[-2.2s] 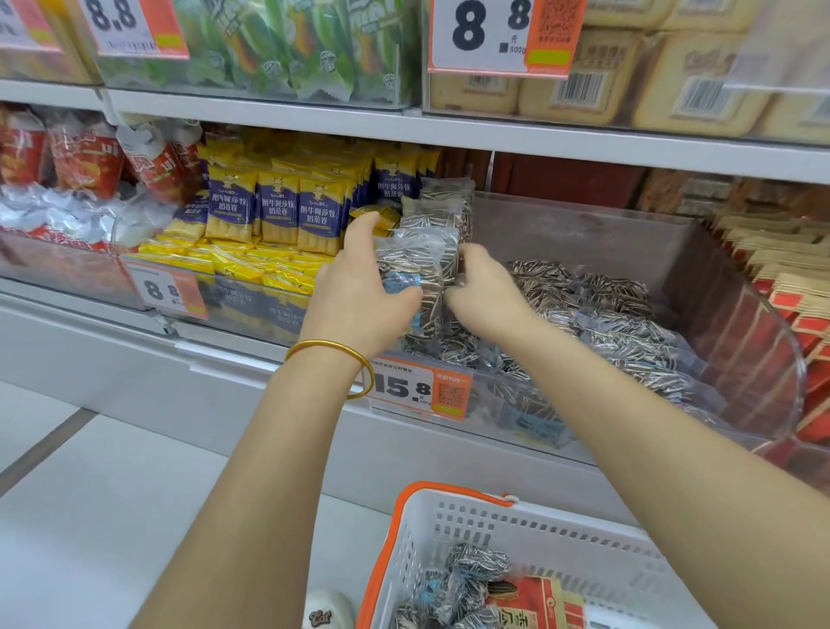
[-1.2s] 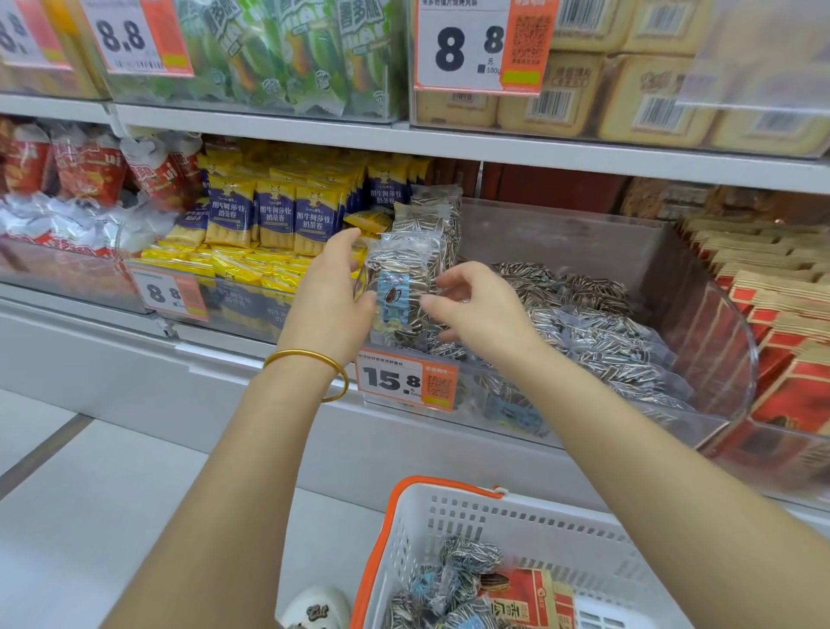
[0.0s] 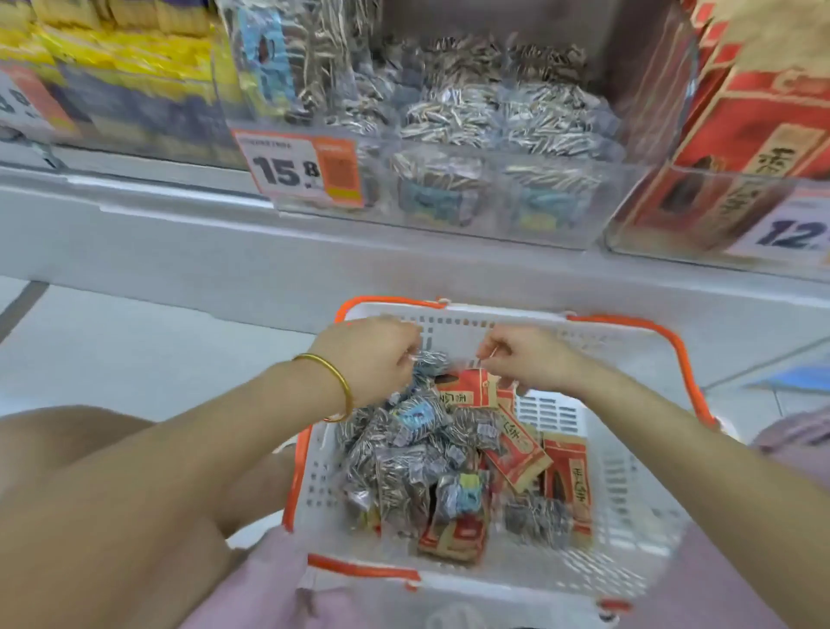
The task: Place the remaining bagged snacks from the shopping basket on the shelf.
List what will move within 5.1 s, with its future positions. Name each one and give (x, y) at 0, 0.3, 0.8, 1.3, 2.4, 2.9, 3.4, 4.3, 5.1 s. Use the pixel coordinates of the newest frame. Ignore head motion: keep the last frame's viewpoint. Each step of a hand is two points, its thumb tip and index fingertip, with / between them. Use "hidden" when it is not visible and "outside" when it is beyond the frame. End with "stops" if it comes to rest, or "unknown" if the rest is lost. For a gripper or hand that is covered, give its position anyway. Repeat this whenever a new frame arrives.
clear sunflower seed bag with blue label: (475, 425) (477, 424) (489, 402) (482, 276) outside (465, 354) (524, 381) (556, 342) (349, 22)
clear sunflower seed bag with blue label: (415, 418) (415, 418) (415, 418) (415, 418) (415, 418) (420, 420) (439, 393) (477, 319) (294, 28)
left hand: (409, 345)/(419, 342) (427, 363)/(427, 355) (445, 364)/(450, 339) (446, 304)/(456, 273) (223, 107)/(228, 88) (412, 435)/(406, 397) (420, 409)/(437, 378) (484, 342)/(477, 295) outside
right hand: (483, 362)/(482, 361) (495, 444)/(498, 401) (501, 395)/(507, 409) (520, 284)/(514, 260) outside (479, 335)/(489, 312) (528, 365)/(514, 374) (570, 289)/(529, 289) outside

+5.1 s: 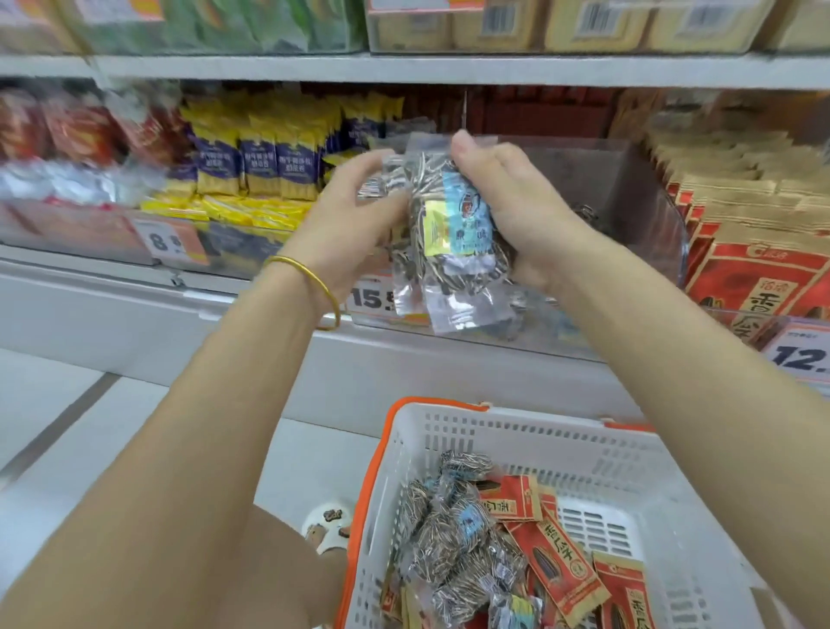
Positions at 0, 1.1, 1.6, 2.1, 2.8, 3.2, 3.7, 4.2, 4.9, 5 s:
clear sunflower seed bag with blue label: (459, 231) (468, 223) (451, 229) (502, 206) (492, 149) (476, 160) (465, 163) (457, 164) (470, 174) (470, 174)
clear sunflower seed bag with blue label: (399, 214) (372, 210) (370, 228) (366, 233) stops
left hand: (416, 192)/(407, 165) (351, 206)/(349, 163) (345, 236)/(348, 186) (419, 241)/(441, 217) (508, 250)/(497, 262) (505, 258)/(496, 265) (503, 255)/(496, 265) (503, 256)/(496, 265) (491, 457)/(490, 456) (471, 487)/(471, 490)
right hand: (440, 134)/(446, 177) (482, 161)/(463, 180) (459, 170)/(447, 192) (507, 195)/(508, 187) (493, 160)/(516, 122) (477, 166)/(495, 131) (468, 148)/(487, 126) (463, 152)/(486, 124) (529, 437)/(517, 431) (537, 489)/(525, 486)

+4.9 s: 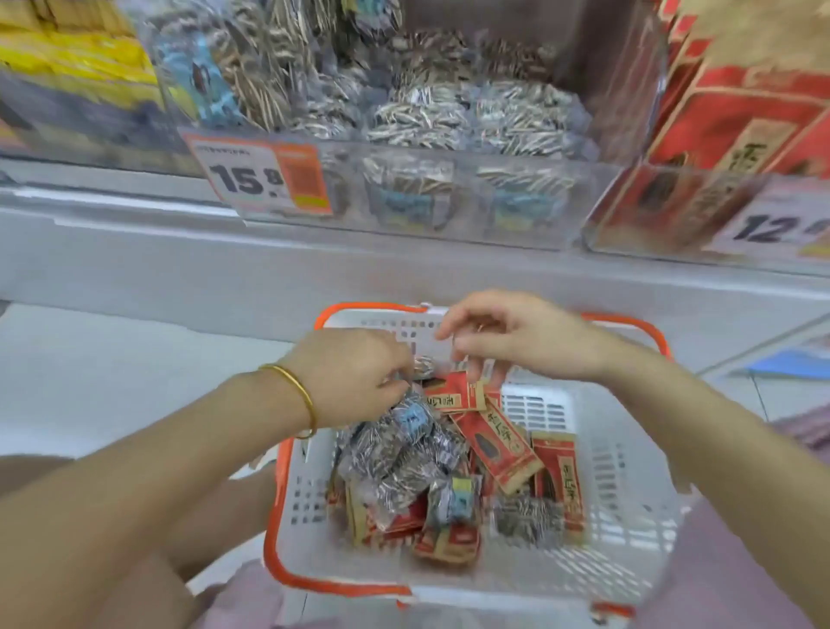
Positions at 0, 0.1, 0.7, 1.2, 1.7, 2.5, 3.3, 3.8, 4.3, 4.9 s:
clear sunflower seed bag with blue label: (445, 445) (445, 445) (445, 445) (465, 430) (463, 410) (559, 328) (545, 326) (495, 91) outside outside
clear sunflower seed bag with blue label: (389, 434) (389, 434) (389, 434) (405, 426) (401, 405) (417, 357) (459, 314) (437, 128) outside hidden
left hand: (414, 365)/(417, 362) (396, 396)/(400, 397) (404, 388)/(404, 385) (387, 437)/(406, 400) (421, 437)/(403, 414) (417, 324)/(446, 362) (449, 290)/(492, 304) (455, 0)/(428, 102) outside/(353, 44) (381, 111)/(382, 143)
right hand: (457, 340)/(444, 334) (473, 388)/(461, 386) (434, 466)/(451, 425) (461, 409)/(458, 414) (476, 437)/(451, 389) (561, 265)/(573, 300) (572, 275)/(492, 289) (547, 14)/(462, 92) outside outside

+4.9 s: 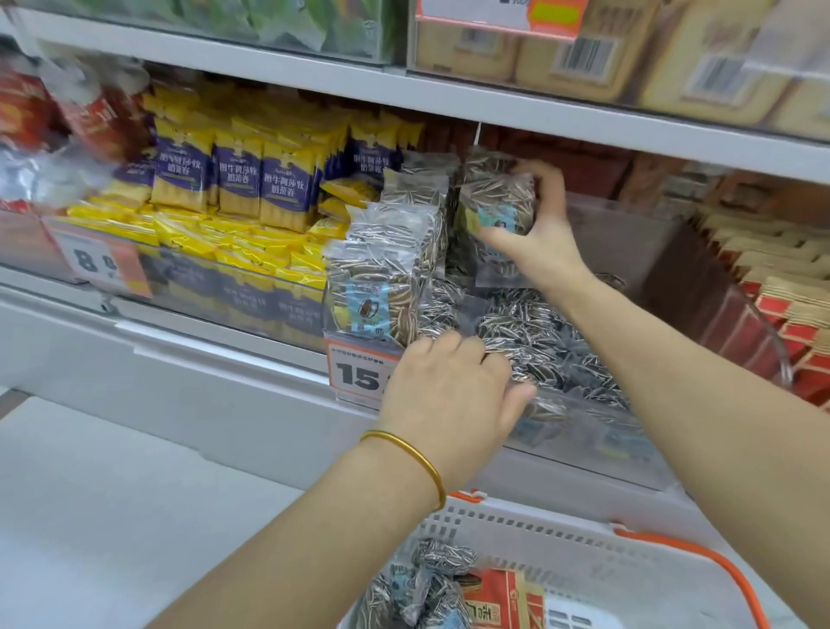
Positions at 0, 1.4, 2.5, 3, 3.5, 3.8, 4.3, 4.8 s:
clear sunflower seed bag with blue label: (497, 223) (530, 215) (498, 228) (480, 237) stops
right hand: (472, 227)/(511, 168) (512, 227)/(537, 174) (482, 226)/(525, 188) (468, 237)/(498, 192) (471, 244)/(498, 191) (485, 247)/(522, 221) (494, 241)/(534, 215) (494, 234)/(514, 223)

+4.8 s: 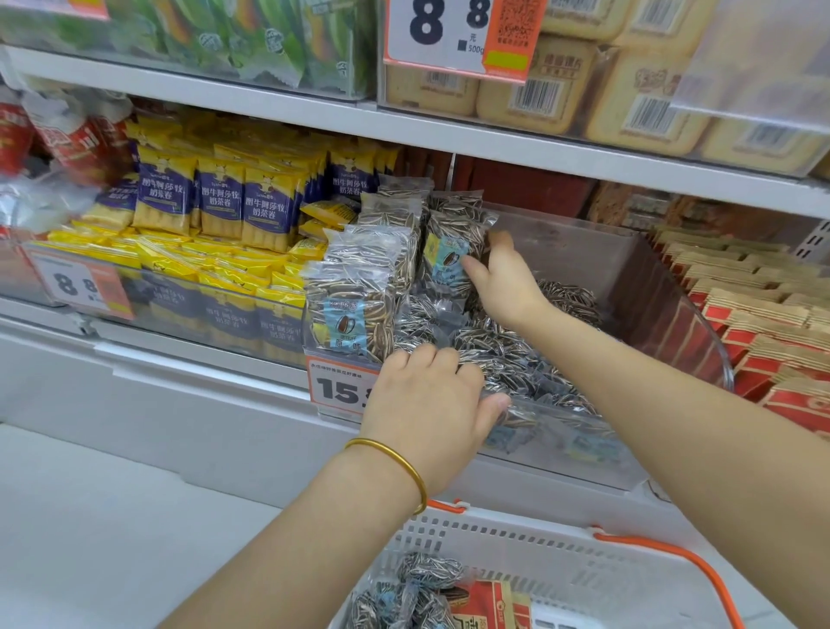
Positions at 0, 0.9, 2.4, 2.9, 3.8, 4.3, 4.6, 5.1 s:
clear sunflower seed bag with blue label: (454, 255) (477, 266) (494, 232) (459, 253) (463, 261) (465, 259) (454, 261) (472, 265)
left hand: (511, 393)/(479, 370) (511, 404)/(477, 397) (521, 387)/(486, 376) (517, 383)/(478, 385) (521, 387)/(486, 376) stops
right hand: (467, 252)/(486, 241) (520, 268)/(523, 247) (491, 250)/(531, 191) (463, 259)/(477, 202) (469, 272)/(480, 191) (477, 254)/(493, 225) (470, 250)/(475, 217) (480, 285)/(519, 214)

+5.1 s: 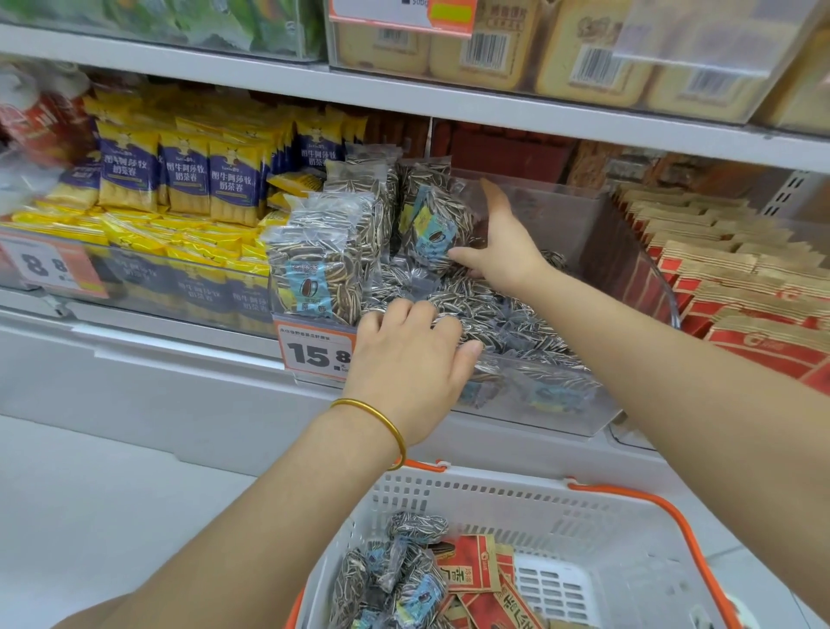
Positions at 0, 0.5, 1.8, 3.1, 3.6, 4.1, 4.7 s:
clear sunflower seed bag with blue label: (437, 230) (490, 281) stops
clear sunflower seed bag with blue label: hidden outside (531, 624) (558, 534) (546, 577) (536, 596) (525, 599)
clear sunflower seed bag with blue label: (419, 594) (419, 594) (468, 619) (464, 521) (474, 545) (482, 622) (465, 603)
left hand: (480, 339)/(457, 335) (499, 539)/(485, 529) (449, 618)/(481, 609) (465, 451)/(461, 477) (539, 470)/(480, 467) (568, 627)/(530, 504) outside/(514, 520)
right hand: (448, 250)/(484, 178) (540, 509)/(528, 500) (543, 611)/(536, 593) (580, 519)/(589, 517) (568, 548)/(566, 537) (564, 578)/(525, 490) (546, 628)/(508, 522)

